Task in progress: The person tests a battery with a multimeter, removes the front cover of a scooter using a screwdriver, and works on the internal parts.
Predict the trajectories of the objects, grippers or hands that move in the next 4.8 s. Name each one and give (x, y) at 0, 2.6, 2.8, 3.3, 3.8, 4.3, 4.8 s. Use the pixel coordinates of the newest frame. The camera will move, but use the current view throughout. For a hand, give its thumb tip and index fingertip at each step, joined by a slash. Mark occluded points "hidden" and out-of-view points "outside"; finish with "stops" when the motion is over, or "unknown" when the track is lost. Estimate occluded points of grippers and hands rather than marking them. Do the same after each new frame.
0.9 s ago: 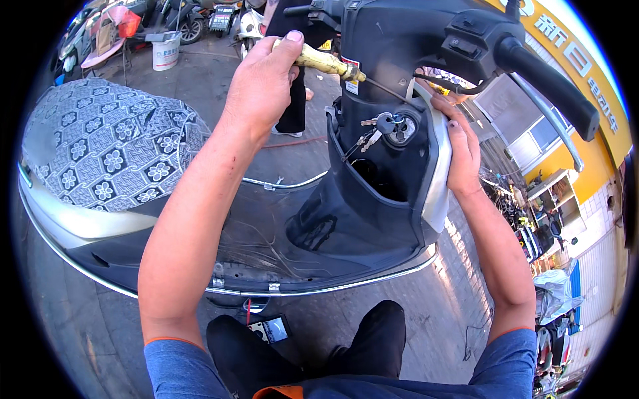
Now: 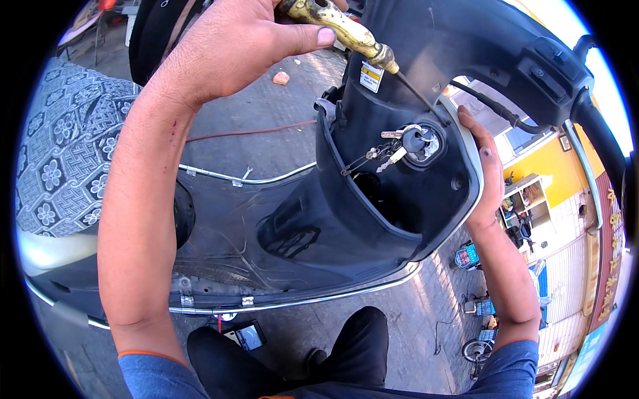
yellow-handled screwdriver: (361, 42) (290, 270) (281, 269) (295, 268) (309, 277) (309, 277) (302, 273)
black rubber floor mat: (225, 234) (270, 208) (260, 205) (266, 207) (266, 210) (265, 210) (254, 214)
left hand: (339, 36)/(344, 13) (296, 274)/(288, 242) (286, 276)/(285, 242) (295, 277)/(297, 257) (304, 285)/(304, 274) stops
right hand: (488, 152)/(461, 114) (392, 315)/(393, 307) (288, 315)/(280, 309) (258, 250)/(255, 234) (265, 277)/(259, 262) (252, 264)/(247, 244) (253, 228)/(253, 225)

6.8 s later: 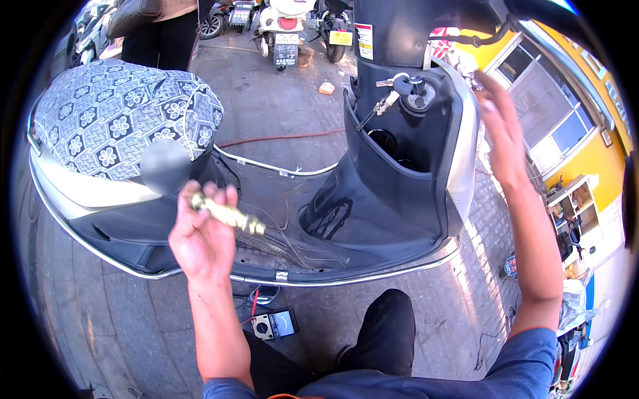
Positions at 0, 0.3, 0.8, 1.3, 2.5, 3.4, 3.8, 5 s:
yellow-handled screwdriver: (250, 224) (275, 35) (344, 48) (333, 19) (361, 10) (361, 17) (358, 19) (352, 25)
left hand: (202, 213)/(195, 183) (199, 31)/(192, 21) (312, 31)/(298, 25) (318, 5)/outside outside outside outside outside
right hand: (488, 104)/(478, 80) (482, 104)/(462, 71) (484, 97)/(459, 76) (470, 103)/(460, 74) (483, 100)/(463, 75) (475, 105)/(462, 74) stops

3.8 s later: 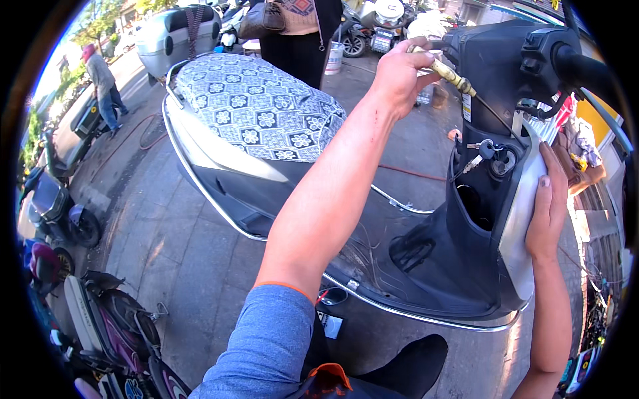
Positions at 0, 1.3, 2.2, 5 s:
yellow-handled screwdriver: (461, 83) (457, 88) (460, 82) (473, 89)
left hand: (432, 46)/(429, 40) (425, 49)/(422, 44) (438, 51)/(426, 55) (459, 86)/(453, 71)

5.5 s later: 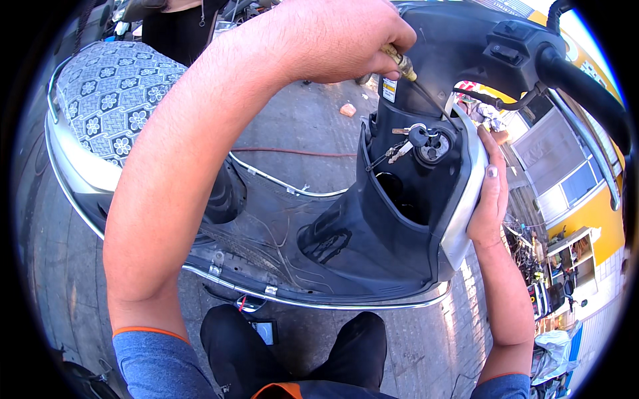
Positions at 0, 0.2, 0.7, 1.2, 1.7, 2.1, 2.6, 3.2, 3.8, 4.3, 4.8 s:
yellow-handled screwdriver: (406, 69) (417, 67) (419, 59) (437, 102) (390, 58) (392, 54) (372, 46) (372, 50) (375, 56) (361, 66) (464, 115)
left hand: (393, 64)/(384, 46) (404, 50)/(401, 37) (403, 53)/(413, 36) (404, 85)/(417, 84) (416, 90)/(422, 80) (423, 92)/(430, 87) (418, 98)/(432, 94) (432, 102)/(441, 105) (431, 108)/(443, 110) (425, 109)/(431, 107) (444, 127)/(455, 122)

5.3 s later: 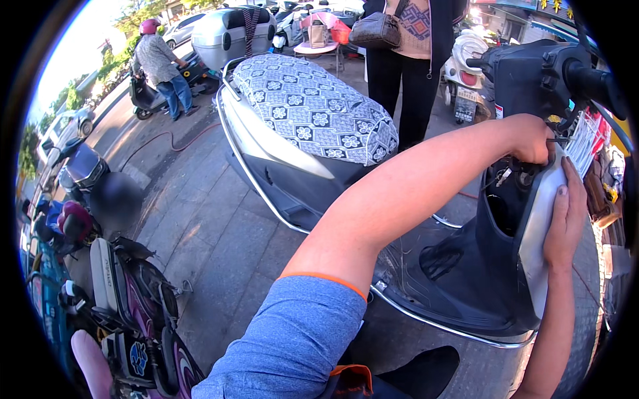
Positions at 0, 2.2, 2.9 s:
yellow-handled screwdriver: (554, 140) hidden outside
left hand: (544, 165)/(548, 160) (379, 295)/(374, 314) (422, 373)/outside

